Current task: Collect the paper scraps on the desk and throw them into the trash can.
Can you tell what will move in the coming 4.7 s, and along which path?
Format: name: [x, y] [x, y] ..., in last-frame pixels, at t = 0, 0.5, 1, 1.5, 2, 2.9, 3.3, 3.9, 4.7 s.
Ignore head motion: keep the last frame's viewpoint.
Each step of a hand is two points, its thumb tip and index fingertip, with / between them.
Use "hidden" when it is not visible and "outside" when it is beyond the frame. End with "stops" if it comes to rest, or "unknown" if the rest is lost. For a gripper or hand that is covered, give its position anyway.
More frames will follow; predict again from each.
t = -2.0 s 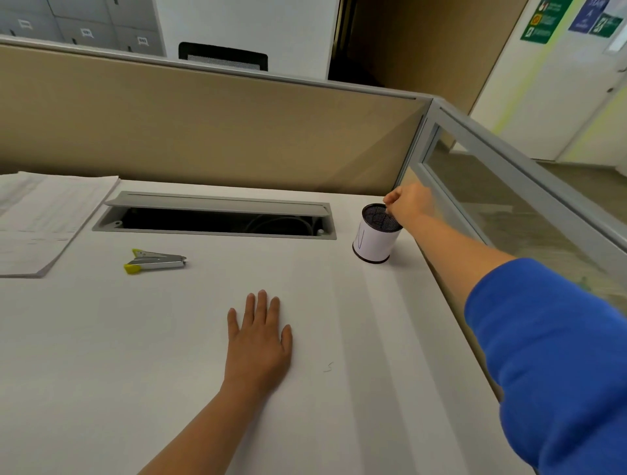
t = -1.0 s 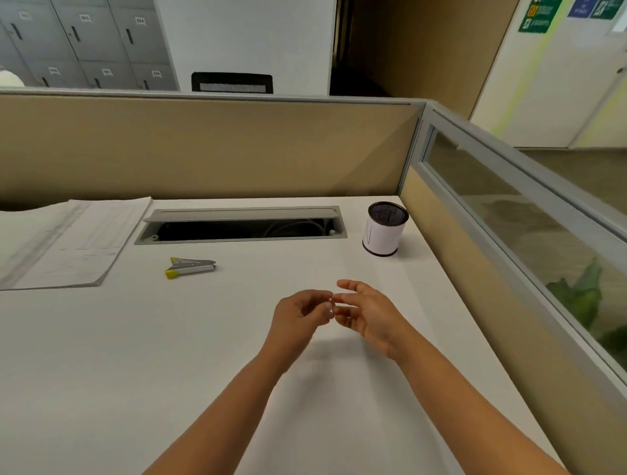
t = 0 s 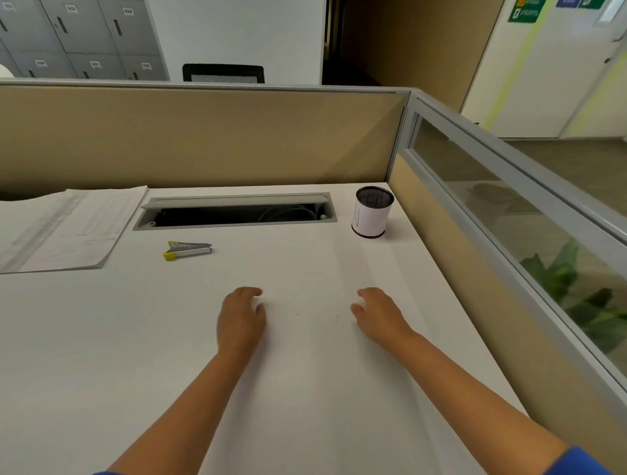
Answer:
tiny thin scrap: [336, 320] [336, 320] [336, 320] [336, 320] [305, 315] [318, 309] hidden hidden hidden
left hand: [255, 307]/[258, 294] [235, 312]/[231, 297] stops
right hand: [352, 302]/[360, 288] [291, 336]/[305, 295] [268, 340]/[287, 295] [306, 327]/[311, 302] [307, 312]/[311, 312] [327, 304]/[328, 312] [331, 311]/[313, 312] [326, 302]/[319, 290] [315, 311]/[309, 295]

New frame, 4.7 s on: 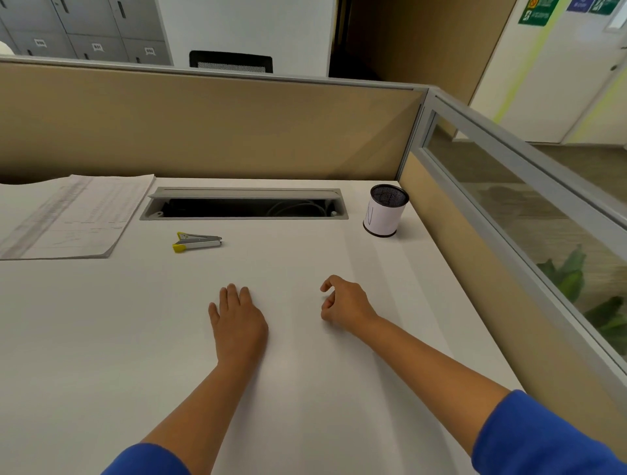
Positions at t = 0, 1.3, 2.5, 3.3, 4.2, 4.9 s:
left hand: [244, 309]/[241, 287] [255, 307]/[251, 292] [255, 305]/[251, 282] [253, 306]/[251, 281] [252, 310]/[251, 288] [254, 313]/[253, 305]
right hand: [328, 309]/[322, 292] [344, 229]/[341, 227] [338, 308]/[329, 312] [335, 304]/[332, 304] [354, 289]/[349, 294] [392, 186]/[389, 191]

